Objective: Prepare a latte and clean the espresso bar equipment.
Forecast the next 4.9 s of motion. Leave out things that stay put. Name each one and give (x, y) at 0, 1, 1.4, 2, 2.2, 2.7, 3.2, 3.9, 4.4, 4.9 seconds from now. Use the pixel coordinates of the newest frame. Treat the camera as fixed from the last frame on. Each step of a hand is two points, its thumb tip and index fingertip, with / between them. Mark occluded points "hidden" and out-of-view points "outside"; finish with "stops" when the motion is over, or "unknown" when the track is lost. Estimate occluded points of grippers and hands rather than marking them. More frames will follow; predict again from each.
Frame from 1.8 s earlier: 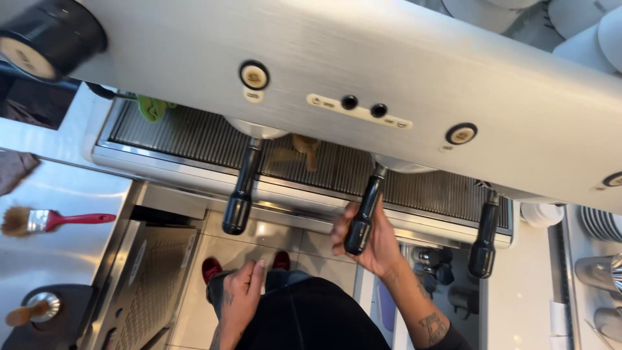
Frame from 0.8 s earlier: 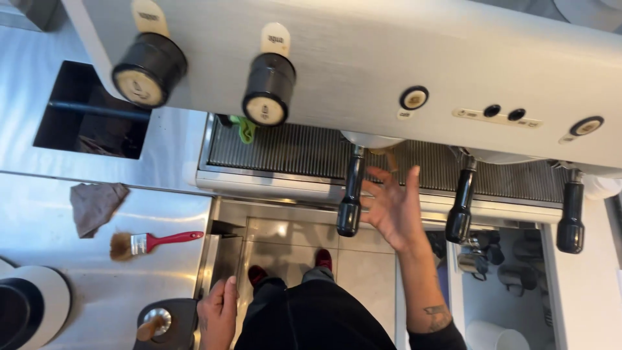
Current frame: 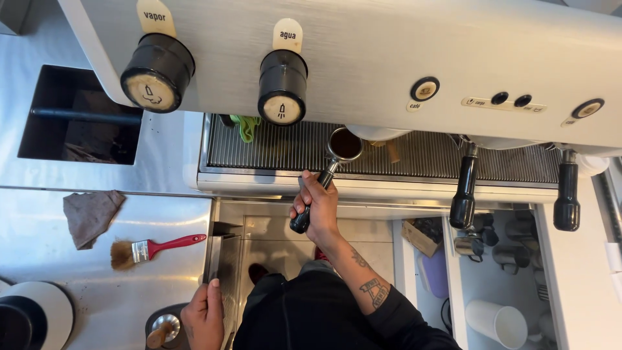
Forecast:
black-handled portafilter: (328, 173) (90, 136) (99, 116) (101, 101) (100, 119) (40, 145) (31, 154) (49, 166) (51, 173) (43, 175)
red-handled paintbrush: (154, 249) (154, 249) (154, 249) (154, 249) (154, 249) (154, 249) (153, 235) (79, 142) (63, 136) (97, 157)
left hand: (214, 281)/(219, 296) (94, 270)/(102, 284) (64, 242)/(71, 257) (71, 225)/(76, 242) (73, 209)/(76, 226) (48, 143)/(66, 148) (44, 152)/(50, 163) (61, 171)/(59, 181) (66, 172)/(65, 182) (49, 178)/(43, 183)
right hand: (306, 171)/(311, 184) (80, 148)/(95, 158) (106, 136)/(109, 114) (111, 136)/(108, 115) (102, 138)/(108, 121) (91, 187)/(98, 183) (138, 234)/(135, 225) (72, 151)/(71, 149) (50, 130)/(71, 130) (86, 148)/(100, 153)

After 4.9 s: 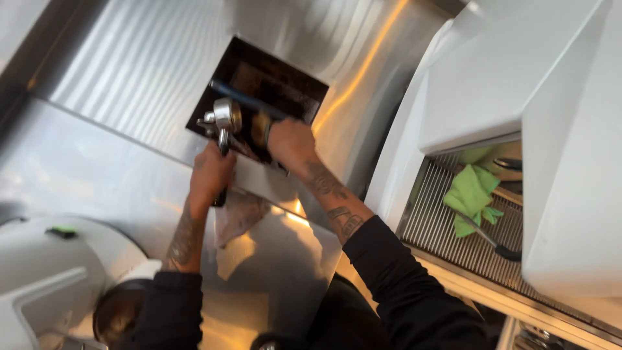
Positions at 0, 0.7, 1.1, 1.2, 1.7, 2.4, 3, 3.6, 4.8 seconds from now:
black-handled portafilter: (224, 141) (226, 142) (213, 140) (219, 143) (228, 149) (212, 145) (381, 324) outside outside
red-handled paintbrush: (268, 132) (252, 116) (266, 89) (255, 94) (256, 126) (272, 147) (309, 216) stops
left hand: (230, 149)/(219, 149) (232, 153)/(222, 157) (231, 151)/(221, 154) (234, 152)/(226, 155) (240, 162)/(231, 165) (229, 159)/(222, 164) outside outside outside
right hand: (274, 131)/(279, 137) (262, 123)/(268, 124) (287, 99)/(277, 93) (278, 98)/(263, 91) (268, 130)/(274, 124) (284, 178)/(281, 163) outside outside outside

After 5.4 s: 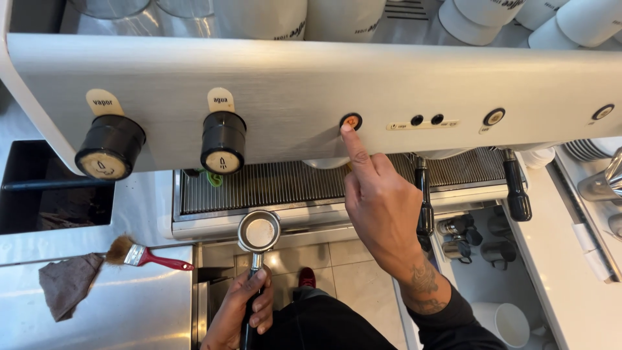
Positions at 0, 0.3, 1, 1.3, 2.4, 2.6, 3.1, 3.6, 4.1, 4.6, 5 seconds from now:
black-handled portafilter: (256, 262) (259, 260) (275, 234) (308, 204) (296, 195) (283, 191) (250, 168) (254, 178) (248, 184) (262, 186) (273, 188)
left hand: (260, 269)/(266, 284) (263, 269)/(270, 283) (280, 239)/(282, 252) (312, 202)/(313, 216) (305, 187)/(299, 204) (293, 190)/(283, 206) (263, 171)/(240, 164) (265, 185)/(244, 171) (253, 192)/(228, 188) (267, 205)/(243, 209) (273, 211)/(261, 217)
right hand: (356, 171)/(348, 123) (366, 167)/(362, 119) (361, 166)/(350, 116) (358, 172)/(348, 118) (354, 174)/(349, 119) (358, 187)/(351, 140) (391, 239)/(385, 225) (402, 241)/(396, 225) (400, 239)/(392, 224) (376, 237)/(368, 222) (312, 253)/(307, 246)

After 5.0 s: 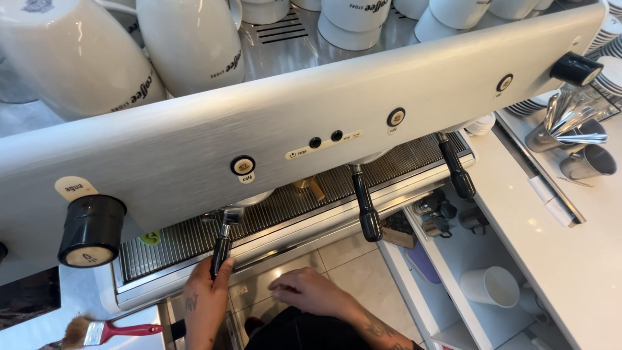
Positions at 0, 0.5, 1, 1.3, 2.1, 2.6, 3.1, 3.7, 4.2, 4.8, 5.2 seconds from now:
black-handled portafilter: (224, 235) (244, 234) (261, 220) (257, 223) (262, 219) (264, 218) (260, 223) (248, 226) (249, 229) (279, 233) (276, 229)
green cloth: (150, 238) (150, 238) (150, 238) (150, 238) (150, 238) (150, 238) (150, 238) (150, 238) (150, 238) (175, 233) (189, 286)
left hand: (229, 260)/(220, 268) (223, 262)/(216, 235) (243, 285)/(214, 261) (249, 284)/(218, 255) (255, 287)/(223, 250) (259, 289)/(225, 250) (261, 291)/(226, 251) (261, 290)/(227, 249) (249, 286)/(227, 257) (179, 237)/(173, 242) (149, 292)/(155, 291)
right hand: (277, 293)/(274, 285) (239, 261)/(234, 261) (260, 234)/(263, 233) (260, 236)/(262, 237) (271, 235)/(273, 234) (268, 235)/(271, 232) (263, 241)/(264, 239) (247, 230)/(247, 237) (251, 225)/(251, 229) (294, 212)/(282, 247) (289, 207)/(277, 243)

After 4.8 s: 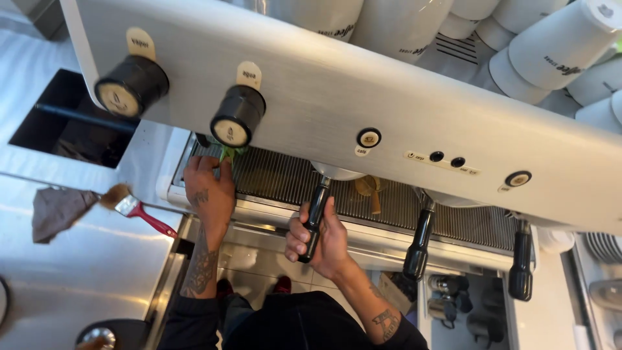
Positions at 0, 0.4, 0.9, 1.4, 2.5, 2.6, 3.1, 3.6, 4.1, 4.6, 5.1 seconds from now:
black-handled portafilter: (319, 202) (317, 197) (279, 211) (279, 211) (279, 211) (279, 211) (279, 211) (279, 211) (279, 211) hidden hidden
red-handled paintbrush: (136, 210) (136, 210) (136, 210) (136, 210) (136, 210) (136, 210) (136, 210) (136, 210) (147, 218) (69, 264) outside
green cloth: (229, 153) (225, 197) (162, 266) (162, 281) (195, 186) (194, 189) (216, 197) stops
gray-brown rag: (60, 211) (60, 211) (60, 211) (60, 211) (60, 211) (60, 211) (69, 203) (54, 201) (37, 213) outside outside
left hand: (225, 161)/(218, 162) (185, 186)/(189, 188) (171, 245)/(170, 245) (105, 269)/(167, 272) (121, 190)/(107, 169) (121, 204)/(112, 189) (66, 220)/(57, 212) (17, 203)/(2, 201) (35, 205)/(37, 199) outside outside
right hand: (333, 197)/(306, 220) (330, 190)/(304, 214) (191, 274)/(202, 214) (210, 238)/(196, 244) (217, 212)/(239, 181) (191, 222)/(203, 186) (181, 271)/(178, 247) (194, 280)/(196, 262) (169, 246)/(168, 230) (88, 274)/(88, 261) outside

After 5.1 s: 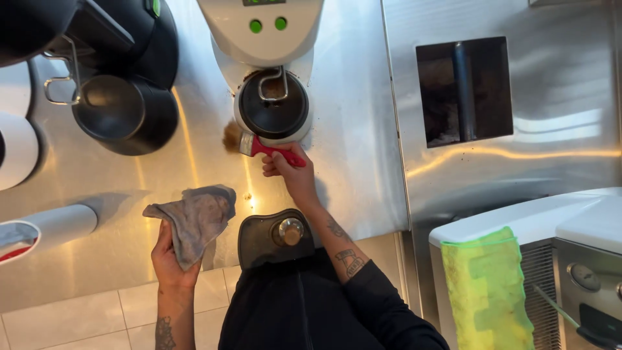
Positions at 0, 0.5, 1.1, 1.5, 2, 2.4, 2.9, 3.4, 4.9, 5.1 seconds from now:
red-handled paintbrush: (258, 147) (313, 121) (392, 57) (309, 63) (284, 55) (305, 45) (388, 49) (301, 44) (406, 221) (406, 221)
gray-brown rag: (194, 222) (199, 208) (212, 198) (218, 168) (205, 163) (205, 163) (205, 163) (205, 163) (205, 163) (218, 217)
left hand: (163, 222)/(175, 207) (170, 208)/(180, 191) (186, 194)/(196, 179) (197, 159)/(186, 147) (186, 84)/(195, 80) (180, 76)/(193, 74) (159, 130)/(164, 122) (201, 176)/(186, 165) (213, 266)/(207, 258) (213, 278)/(207, 271)
right hand: (280, 154)/(276, 152) (333, 105)/(332, 109) (414, 48)/(412, 51) (338, 75)/(335, 68) (316, 64)/(312, 58) (320, 41)/(318, 46) (397, 37)/(398, 42) (315, 26)/(315, 34) (361, 233)/(359, 208) (235, 228)/(218, 205)

